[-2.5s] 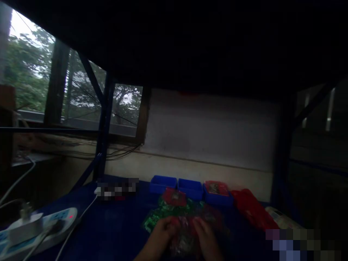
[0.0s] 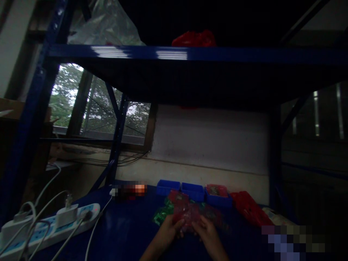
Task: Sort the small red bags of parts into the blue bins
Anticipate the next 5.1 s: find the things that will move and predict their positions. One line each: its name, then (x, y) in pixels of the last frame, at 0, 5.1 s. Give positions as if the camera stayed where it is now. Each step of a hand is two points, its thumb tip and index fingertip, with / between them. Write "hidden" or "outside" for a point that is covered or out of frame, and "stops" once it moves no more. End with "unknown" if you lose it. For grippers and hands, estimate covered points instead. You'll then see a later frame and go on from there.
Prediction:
small red bag of parts: (188, 216) (213, 194)
right hand: (194, 217)/(193, 216) (216, 196)/(212, 190)

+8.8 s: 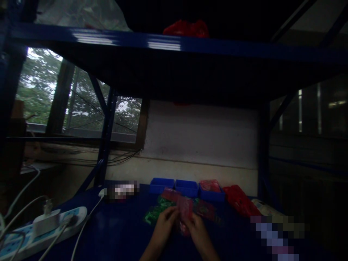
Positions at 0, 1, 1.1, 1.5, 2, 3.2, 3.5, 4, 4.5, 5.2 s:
small red bag of parts: (184, 214) (185, 213) (184, 217) (182, 215) (183, 212) (200, 182) (208, 185) (207, 182) (208, 185) (209, 185)
left hand: (179, 209)/(181, 209) (174, 207)/(178, 208) (175, 208)/(177, 207) (180, 210)/(181, 214) (180, 210)/(185, 218) (176, 214)/(177, 211) (177, 217)/(180, 213) (179, 218)/(182, 215) (180, 221)/(184, 218) (181, 222)/(185, 220)
right hand: (182, 213)/(179, 211) (195, 209)/(185, 208) (195, 206)/(184, 210) (185, 214)/(185, 211) (182, 213)/(178, 214) (205, 184)/(201, 180) (215, 188)/(209, 182) (213, 181)/(212, 180) (210, 184)/(214, 184) unknown

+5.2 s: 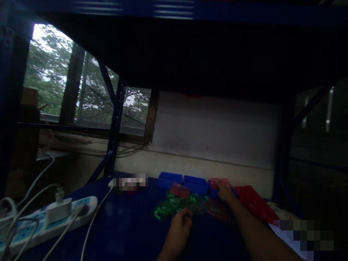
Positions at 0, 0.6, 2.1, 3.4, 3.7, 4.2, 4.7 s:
small red bag of parts: (217, 210) (217, 209) (195, 218) (194, 213) (195, 210) (194, 215) (193, 214)
left hand: (190, 219)/(194, 218) (188, 216)/(191, 215) (185, 201)/(185, 198) (184, 201)/(184, 208) (182, 197)/(184, 204) (188, 206)/(187, 208) (186, 203)/(187, 208)

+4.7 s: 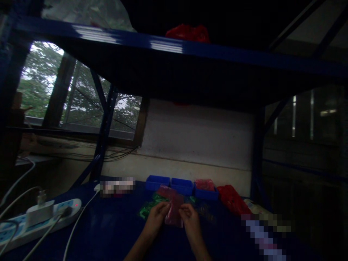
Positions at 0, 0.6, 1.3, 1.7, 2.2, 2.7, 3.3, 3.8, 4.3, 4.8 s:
left hand: (172, 204)/(173, 208) (172, 205)/(173, 203) (170, 207)/(172, 207) (170, 208)/(171, 205) (174, 206)/(173, 213) (172, 205)/(177, 214) (173, 205)/(175, 208) (171, 203)/(171, 212) (171, 202)/(169, 212) (170, 202)/(168, 214)
right hand: (180, 208)/(180, 207) (177, 210)/(174, 208) (181, 207)/(178, 206) (182, 205)/(179, 206) (180, 209)/(180, 208) (175, 209)/(173, 210) (184, 205)/(179, 208) stops

